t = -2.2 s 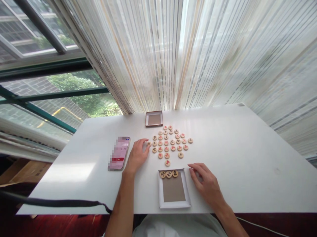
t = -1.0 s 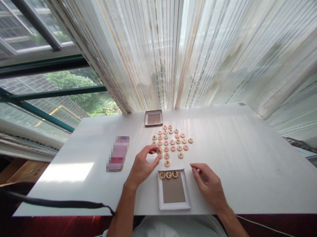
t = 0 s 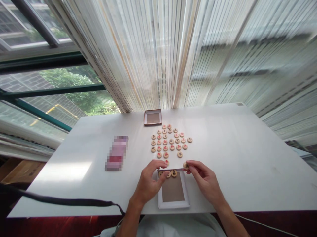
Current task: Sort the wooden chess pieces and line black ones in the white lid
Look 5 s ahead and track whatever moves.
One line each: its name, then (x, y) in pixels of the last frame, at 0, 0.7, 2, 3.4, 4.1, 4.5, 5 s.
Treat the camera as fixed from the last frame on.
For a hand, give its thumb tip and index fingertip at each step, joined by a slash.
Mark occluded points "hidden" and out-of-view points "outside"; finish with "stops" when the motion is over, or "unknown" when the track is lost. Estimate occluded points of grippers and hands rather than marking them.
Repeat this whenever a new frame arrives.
left hand: (166, 171)/(167, 167) (167, 179)/(170, 173) (154, 167)/(156, 164) (157, 170)/(159, 169) stops

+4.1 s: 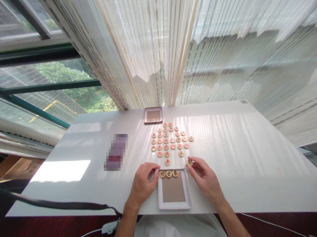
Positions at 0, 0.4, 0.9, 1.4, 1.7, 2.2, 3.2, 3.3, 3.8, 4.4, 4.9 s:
round wooden chess piece with black character: (190, 163) (191, 162) (190, 162) (190, 163) (190, 163) (189, 165) (183, 171) (183, 172) (182, 173) stops
right hand: (190, 166)/(188, 158) (190, 166)/(189, 159) (191, 166)/(189, 160) (192, 166)/(188, 160) (192, 166)/(190, 161) (189, 169)/(190, 163) (186, 173)/(182, 172) (184, 173)/(182, 172) (184, 172)/(181, 171) (184, 172)/(182, 172) (184, 179)/(181, 172)

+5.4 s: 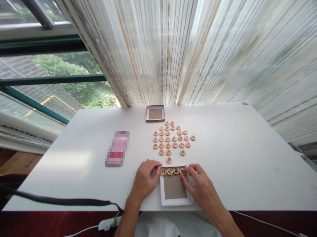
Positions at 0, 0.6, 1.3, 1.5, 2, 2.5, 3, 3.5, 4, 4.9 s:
left hand: (159, 167)/(162, 167) (163, 172)/(165, 167) (167, 174)/(170, 169) (167, 174)/(169, 170) (163, 175)/(167, 169) (166, 174)/(169, 168) (166, 174)/(168, 168) (165, 161)/(167, 160) (149, 130)/(152, 129) (155, 134)/(156, 133)
right hand: (185, 175)/(183, 172) (184, 174)/(187, 180) (183, 176)/(187, 180) (182, 175)/(187, 180) (182, 175)/(187, 179) (181, 174)/(187, 179) (181, 174)/(187, 179) (194, 161)/(191, 162) (199, 159)/(196, 158) (209, 157)/(206, 157)

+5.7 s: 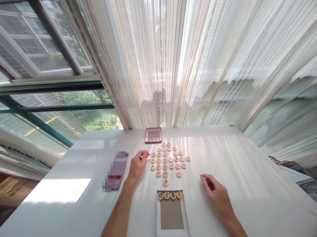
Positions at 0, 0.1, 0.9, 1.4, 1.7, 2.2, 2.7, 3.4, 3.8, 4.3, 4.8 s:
round wooden chess piece with black cross-like character: (164, 154) (164, 154) (164, 154) (164, 154) (164, 154) (164, 154) (164, 154) (166, 154) (166, 154) (166, 154) (173, 165)
left hand: (146, 152)/(149, 153) (147, 153)/(149, 153) (149, 154)/(151, 154) (149, 155)/(150, 155) (149, 155)/(151, 155) (149, 156)/(151, 155) (149, 156)/(151, 156) (148, 156)/(150, 155) (148, 156)/(150, 156) (148, 156)/(150, 156) (151, 156)/(153, 157)
right hand: (202, 178)/(201, 179) (203, 178)/(201, 179) (197, 174)/(195, 173) (184, 150)/(179, 149) (178, 151)/(173, 150) (181, 158)/(178, 156) (173, 154)/(164, 153) (169, 153)/(167, 153) (166, 154)/(166, 148) (164, 153)/(166, 149) (173, 168)/(172, 165)

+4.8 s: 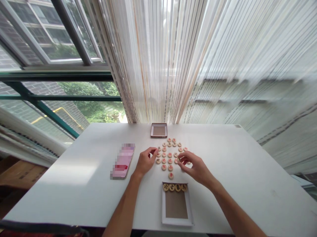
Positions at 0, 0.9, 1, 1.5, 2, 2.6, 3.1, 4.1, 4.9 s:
round wooden chess piece with black cross-like character: (180, 160) (175, 175) (176, 176) (177, 179) (177, 182) (177, 187) (197, 176) (193, 181) (193, 183)
left hand: (158, 150)/(159, 151) (173, 173)/(174, 172) (174, 174)/(175, 173) (176, 182)/(177, 175) (177, 186)/(178, 178) (174, 193)/(176, 183) (162, 191)/(165, 184) (163, 191)/(166, 184) (162, 191)/(164, 185)
right hand: (180, 163)/(179, 160) (178, 180)/(175, 175) (179, 180)/(176, 175) (180, 183)/(177, 178) (179, 186)/(177, 180) (179, 188)/(177, 185) (197, 180)/(197, 174) (194, 184)/(192, 176) (196, 186)/(190, 179)

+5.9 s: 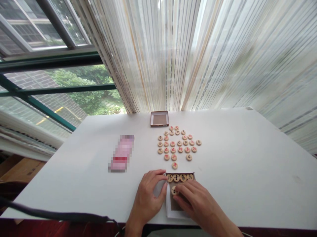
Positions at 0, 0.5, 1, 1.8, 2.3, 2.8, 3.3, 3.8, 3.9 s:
left hand: (164, 184)/(168, 180) (163, 184)/(168, 180) (164, 184)/(168, 181) (164, 184)/(168, 180) (164, 184)/(168, 180) (170, 191)/(174, 186) (168, 189)/(173, 186) (165, 170)/(168, 167) (166, 159)/(169, 156)
right hand: (176, 196)/(175, 197) (175, 191)/(170, 194) (177, 191)/(172, 195) (175, 189)/(172, 194) (178, 191)/(174, 194) (200, 183)/(195, 174) (195, 182)/(191, 176) (199, 181)/(194, 176) (199, 180)/(194, 176)

